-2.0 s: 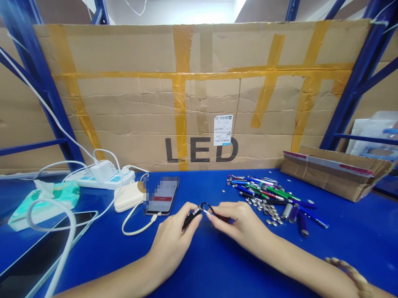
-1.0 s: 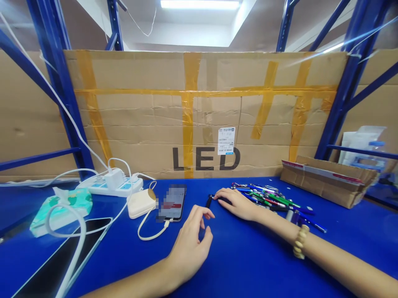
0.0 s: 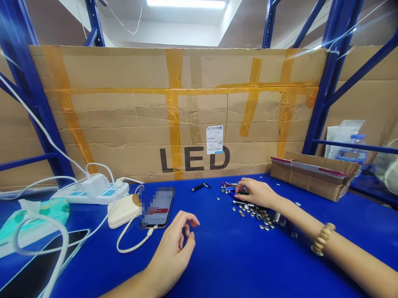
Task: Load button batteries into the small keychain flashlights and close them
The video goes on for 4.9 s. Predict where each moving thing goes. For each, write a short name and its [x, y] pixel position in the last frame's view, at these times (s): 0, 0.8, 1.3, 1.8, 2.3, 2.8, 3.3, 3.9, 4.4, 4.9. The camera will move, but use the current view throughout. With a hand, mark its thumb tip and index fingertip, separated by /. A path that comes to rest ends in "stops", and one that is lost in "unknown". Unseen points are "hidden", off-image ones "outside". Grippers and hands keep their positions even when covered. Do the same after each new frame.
black keychain flashlight barrel: [243, 190] [224, 207] [223, 209] [210, 225] [215, 260] [204, 241] [193, 228] [198, 237] [198, 233] [190, 228]
silver button battery: hidden hidden hidden hidden hidden [234, 212] [229, 214] [211, 227] [207, 229] hidden
left hand: [192, 235]/[199, 228] [193, 238]/[203, 232] [193, 239]/[203, 232] [206, 239]/[209, 223] [214, 256]/[210, 232] [199, 245]/[211, 246] [198, 228]/[199, 232] [206, 233]/[211, 242] [205, 232]/[209, 243] [195, 227]/[199, 231]
right hand: [236, 194]/[238, 193] [233, 203]/[229, 201] [226, 209]/[219, 211] [212, 226]/[209, 218] [221, 210]/[217, 208] [235, 209]/[234, 208] [230, 213]/[232, 213] [217, 228]/[212, 227] [216, 245]/[211, 248] [221, 212]/[215, 195]

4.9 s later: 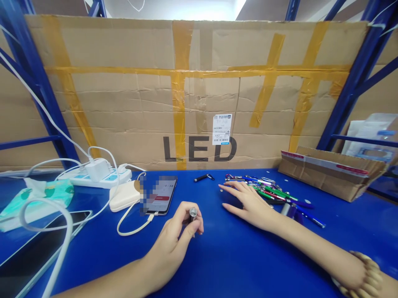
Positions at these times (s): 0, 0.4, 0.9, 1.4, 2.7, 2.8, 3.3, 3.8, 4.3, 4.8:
black keychain flashlight barrel: [190, 217] [195, 220] [196, 220] [194, 221] [188, 215] [186, 213] [187, 212] [193, 219] [196, 224] [198, 226]
silver button battery: hidden hidden hidden [219, 211] [195, 206] [193, 205] [193, 208] [195, 218] [205, 220] hidden
silver button battery: hidden hidden hidden hidden hidden hidden hidden [234, 202] [230, 207] [210, 222]
left hand: [196, 217]/[200, 221] [197, 219]/[206, 228] [200, 221]/[207, 225] [201, 219]/[208, 214] [196, 211]/[202, 209] [194, 209]/[199, 208] [193, 211]/[197, 212] [199, 218]/[205, 223] [206, 224]/[215, 222] [209, 224]/[215, 233]
right hand: [224, 204]/[218, 187] [224, 201]/[219, 188] [226, 198]/[224, 198] [219, 211]/[219, 211] [229, 197]/[224, 196] [235, 200]/[231, 197] [242, 201]/[236, 200] [235, 202]/[235, 202] [230, 206]/[234, 207] [216, 226]/[211, 226]

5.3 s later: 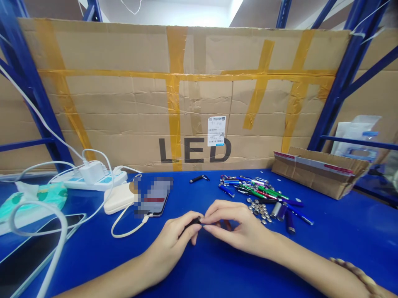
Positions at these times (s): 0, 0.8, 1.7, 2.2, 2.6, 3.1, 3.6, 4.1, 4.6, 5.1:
black keychain flashlight barrel: [193, 223] [183, 219] [183, 220] [183, 219] [182, 220] [184, 218] [184, 219] [190, 230] [192, 236] [194, 233]
silver flashlight end cap: hidden hidden hidden hidden hidden [261, 182] [254, 176] [237, 190] [211, 213] [207, 227]
left hand: [200, 221]/[207, 229] [195, 213]/[200, 218] [195, 213]/[199, 218] [194, 213]/[199, 218] [194, 213]/[199, 217] [194, 215]/[199, 218] [195, 214]/[200, 219] [203, 226]/[209, 231] [204, 232]/[209, 242] [205, 231]/[212, 237]
right hand: [207, 227]/[200, 226] [246, 187]/[243, 185] [243, 178]/[245, 181] [275, 184]/[267, 182] [265, 187]/[263, 186] [262, 186]/[260, 185] [254, 177]/[252, 177] [212, 209]/[207, 205] [210, 217]/[209, 214] [205, 231]/[207, 227]

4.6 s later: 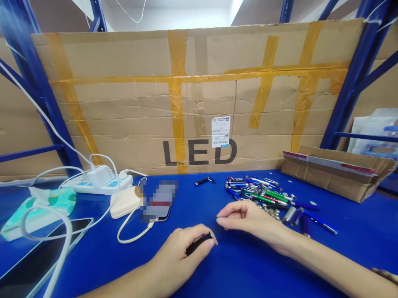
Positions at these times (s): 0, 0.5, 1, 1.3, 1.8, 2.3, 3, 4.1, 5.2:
black keychain flashlight barrel: [199, 243] [201, 240] [207, 250] [212, 256] [209, 248] [209, 247] [205, 241] [216, 260] [213, 267]
silver flashlight end cap: [218, 219] [214, 233] [216, 247] [218, 254] [216, 246] [218, 246] [214, 238] [222, 257] [224, 267]
left hand: [211, 239]/[217, 249] [212, 238]/[220, 245] [211, 253]/[215, 264] [213, 255]/[215, 255] [209, 248]/[217, 251] [209, 247]/[213, 253] [207, 244]/[219, 245] [213, 258]/[216, 266] [222, 270]/[227, 267]
right hand: [217, 222]/[216, 219] [212, 238]/[214, 233] [220, 243]/[223, 252] [214, 257]/[221, 278] [214, 251]/[216, 269] [219, 243]/[224, 257] [212, 231]/[220, 274] [215, 258]/[237, 292] [226, 265]/[228, 286]

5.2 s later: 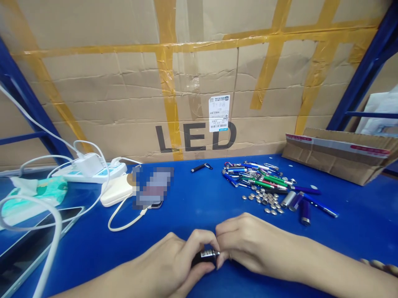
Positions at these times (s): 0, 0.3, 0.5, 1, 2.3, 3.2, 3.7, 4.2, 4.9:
black keychain flashlight barrel: [205, 256] [202, 247] [200, 242] [198, 226] [186, 211] [197, 231] [195, 224] [185, 224] [188, 232]
silver flashlight end cap: [217, 254] [213, 244] [210, 237] [208, 220] [192, 206] [203, 230] [201, 221] [199, 220] [202, 230]
left hand: [214, 259]/[219, 256] [215, 265]/[227, 270] [206, 244]/[214, 237] [202, 229]/[206, 219] [186, 209]/[198, 212] [190, 235]/[206, 226] [191, 226]/[208, 217] [193, 219]/[199, 232] [194, 231]/[196, 216]
right hand: [219, 252]/[221, 272] [209, 265]/[223, 291] [209, 241]/[218, 259] [206, 224]/[206, 220] [193, 206]/[192, 208] [193, 235]/[213, 252] [195, 218]/[203, 242] [201, 226]/[209, 229] [210, 223]/[214, 240]

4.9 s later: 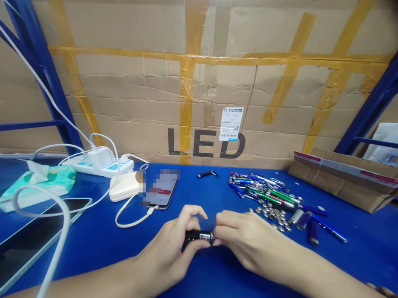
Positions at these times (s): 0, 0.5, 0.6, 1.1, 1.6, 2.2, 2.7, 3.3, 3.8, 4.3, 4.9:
black keychain flashlight barrel: [198, 237] [204, 243] [201, 238] [199, 221] [196, 216] [195, 214] [194, 212] [193, 220] [197, 223] [201, 238] [203, 239]
silver flashlight end cap: [212, 237] [213, 243] [213, 238] [211, 218] [238, 170] hidden hidden hidden hidden hidden hidden
silver flashlight end cap: hidden hidden hidden hidden hidden hidden [254, 196] [225, 203] [212, 221] [216, 236] [216, 239]
left hand: [203, 237]/[208, 222] [202, 239]/[213, 242] [202, 236]/[210, 235] [202, 220]/[210, 219] [202, 216]/[202, 216] [201, 212]/[198, 211] [201, 212]/[198, 211] [204, 218]/[208, 217] [204, 222]/[201, 228] [207, 240]/[199, 248] [204, 241]/[201, 255]
right hand: [221, 230]/[223, 248] [207, 244]/[225, 266] [211, 238]/[224, 264] [209, 220]/[208, 219] [240, 171]/[236, 173] [266, 198]/[262, 195] [258, 200]/[256, 197] [220, 210]/[223, 205] [214, 221]/[212, 223] [221, 230]/[219, 244] [219, 238]/[219, 254]

